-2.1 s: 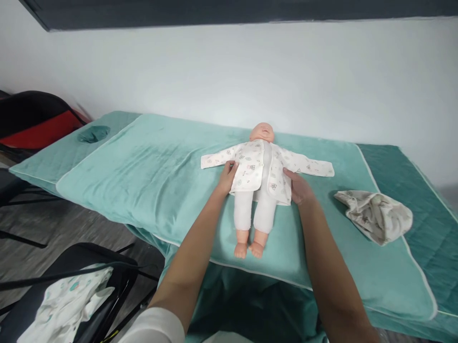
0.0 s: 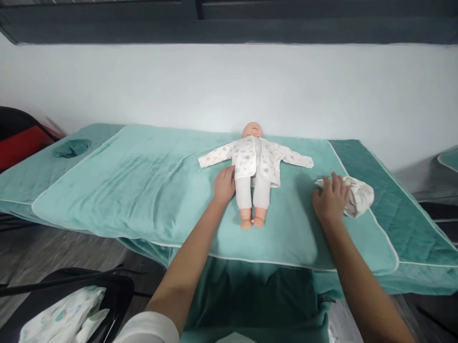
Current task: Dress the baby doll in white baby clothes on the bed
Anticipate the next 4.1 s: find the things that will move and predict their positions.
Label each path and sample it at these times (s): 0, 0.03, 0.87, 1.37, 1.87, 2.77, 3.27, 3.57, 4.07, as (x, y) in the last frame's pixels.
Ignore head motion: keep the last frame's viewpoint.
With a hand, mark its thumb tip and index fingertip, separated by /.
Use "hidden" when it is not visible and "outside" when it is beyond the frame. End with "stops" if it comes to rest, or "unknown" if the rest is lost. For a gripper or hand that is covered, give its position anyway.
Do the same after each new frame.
white patterned baby jacket: (256, 159) (256, 159) (255, 160) (252, 157) (252, 159) (253, 161) (251, 163) (250, 163) (173, 221)
white patterned baby pants: (352, 195) (353, 196) (315, 197) stops
left hand: (231, 177)/(236, 168) (231, 179)/(236, 170) (246, 180)/(245, 171) (227, 173)/(229, 176) unknown
right hand: (319, 191)/(323, 179) (323, 194)/(327, 182) (274, 193)/(271, 183) (275, 194)/(279, 177) (272, 190)/(274, 181) (281, 184)/(281, 176) (276, 181)/(278, 170) (279, 179)/(279, 172) (299, 197)/(295, 185)

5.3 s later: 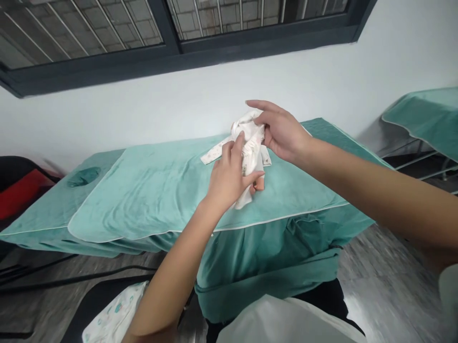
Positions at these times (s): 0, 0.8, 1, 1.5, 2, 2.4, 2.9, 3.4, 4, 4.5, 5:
white patterned baby pants: (248, 151) (244, 170) (241, 173) (246, 174) (243, 168) (248, 167) (252, 173) (256, 196) (258, 194) (259, 188) (252, 173)
left hand: (256, 168)/(245, 137) (241, 163)/(237, 160) (243, 154)/(239, 152) (245, 149)/(242, 144) (245, 151)/(246, 147) (243, 153)/(247, 148) (251, 151)/(254, 150) (260, 179)/(258, 179) (268, 174)/(266, 176) (269, 170)/(267, 166) (257, 151)/(254, 152)
right hand: (251, 116)/(245, 108) (239, 111)/(248, 132) (230, 153)/(240, 149) (243, 158)/(242, 161) (240, 157)/(238, 162) (252, 136)/(241, 143) (264, 148)/(254, 149) (262, 185)/(262, 183) (268, 176)/(264, 175) (271, 168)/(266, 169) unknown

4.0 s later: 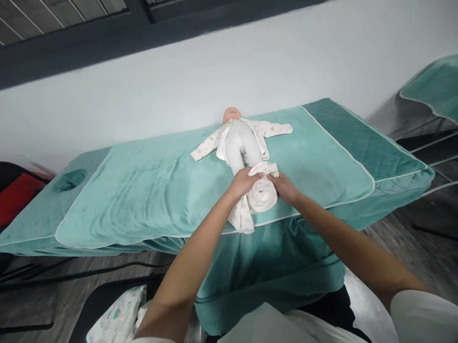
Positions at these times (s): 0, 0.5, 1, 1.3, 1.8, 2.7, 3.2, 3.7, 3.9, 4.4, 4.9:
white patterned baby pants: (255, 194) (256, 187) (248, 168) (246, 166) (240, 164) (239, 171) (241, 162) (241, 163) (241, 162) (241, 160) (244, 170)
left hand: (265, 173)/(263, 174) (266, 169)/(264, 163) (252, 146)/(248, 146) (247, 144)/(244, 146) (230, 147)/(236, 149) (233, 151)/(231, 153) (238, 153)/(238, 149) (233, 148)/(233, 149) (238, 151)/(236, 148) (233, 148)/(232, 151) (238, 161)/(238, 164)
right hand: (265, 175)/(261, 173) (268, 166)/(264, 165) unknown

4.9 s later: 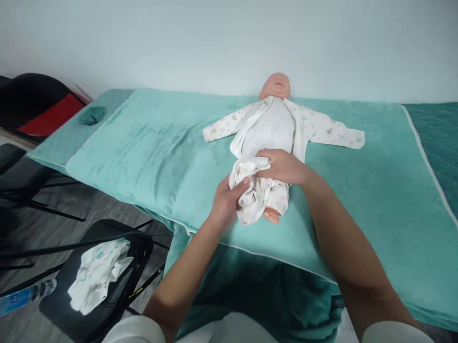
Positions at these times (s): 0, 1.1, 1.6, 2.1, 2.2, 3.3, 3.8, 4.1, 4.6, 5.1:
white patterned baby pants: (256, 191) (257, 210) (261, 208) (257, 207) (257, 207) (257, 191) (254, 190) (255, 187) (258, 183) (260, 185)
left hand: (252, 178)/(251, 177) (237, 215)/(238, 220) (253, 219)/(250, 215) (235, 197)/(231, 201) (235, 193)/(230, 196) (238, 191)/(235, 202) (238, 180)/(233, 187) (236, 166)/(232, 174) (237, 155)/(234, 162) (232, 142)/(230, 139)
right hand: (255, 174)/(256, 169) (256, 194)/(264, 187) (256, 189)/(263, 186) (256, 200)/(259, 191) (256, 198)/(258, 190) (255, 168)/(256, 171) (254, 168)/(253, 169) (255, 166)/(253, 165) (259, 158)/(262, 161) (297, 130)/(296, 131)

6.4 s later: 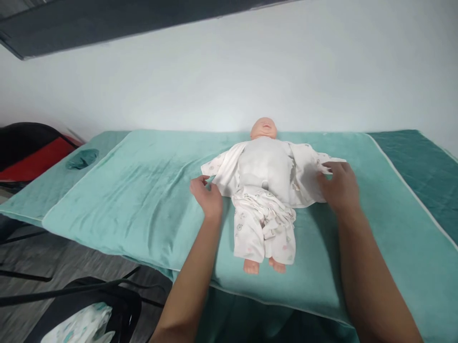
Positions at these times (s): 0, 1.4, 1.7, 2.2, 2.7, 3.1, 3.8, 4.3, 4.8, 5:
white patterned baby jacket: (265, 168) (266, 158) stops
white patterned baby pants: (263, 224) (264, 231) (263, 228) (263, 222) (265, 208) stops
left hand: (214, 185)/(212, 179) (254, 207)/(250, 208) (251, 199)/(248, 199) (252, 197)/(245, 198) (241, 164)/(244, 160) (243, 171)/(245, 167) (252, 158)/(253, 159) (248, 166)/(241, 170) (249, 164)/(239, 174) (245, 162)/(242, 170)
right hand: (317, 174)/(318, 169) (288, 227)/(289, 222) (286, 214)/(289, 217) (271, 188)/(271, 189) (285, 179)/(288, 177) (291, 172)/(291, 165) (288, 173)/(290, 171) (286, 174)/(287, 170) (280, 174)/(280, 168) (280, 175)/(278, 164)

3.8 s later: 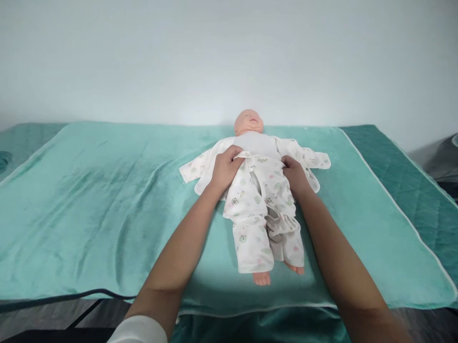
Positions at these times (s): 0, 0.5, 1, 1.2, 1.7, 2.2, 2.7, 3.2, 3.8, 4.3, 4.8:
white patterned baby pants: (263, 210) (262, 213) (262, 212) (261, 214) (259, 211) (255, 210) (251, 210) (252, 210) (254, 212) (254, 212) (256, 207)
left hand: (243, 157)/(243, 158) (238, 167)/(231, 171) (241, 165)/(230, 177) (237, 163)/(233, 172) (234, 166)/(237, 164) (230, 160)/(237, 162) (226, 159)/(225, 161) (236, 163)/(231, 160) (240, 159)/(240, 160) (242, 155)/(241, 157) (234, 150)/(232, 153)
right hand: (279, 171)/(281, 169) (278, 172)/(278, 168) (274, 174)/(272, 166) (274, 175)/(270, 163) (275, 172)/(271, 160) (277, 173)/(275, 165) (275, 177)/(280, 171) (275, 178)/(281, 167) (274, 171)/(280, 164) (265, 164)/(272, 167) (262, 144)/(269, 149)

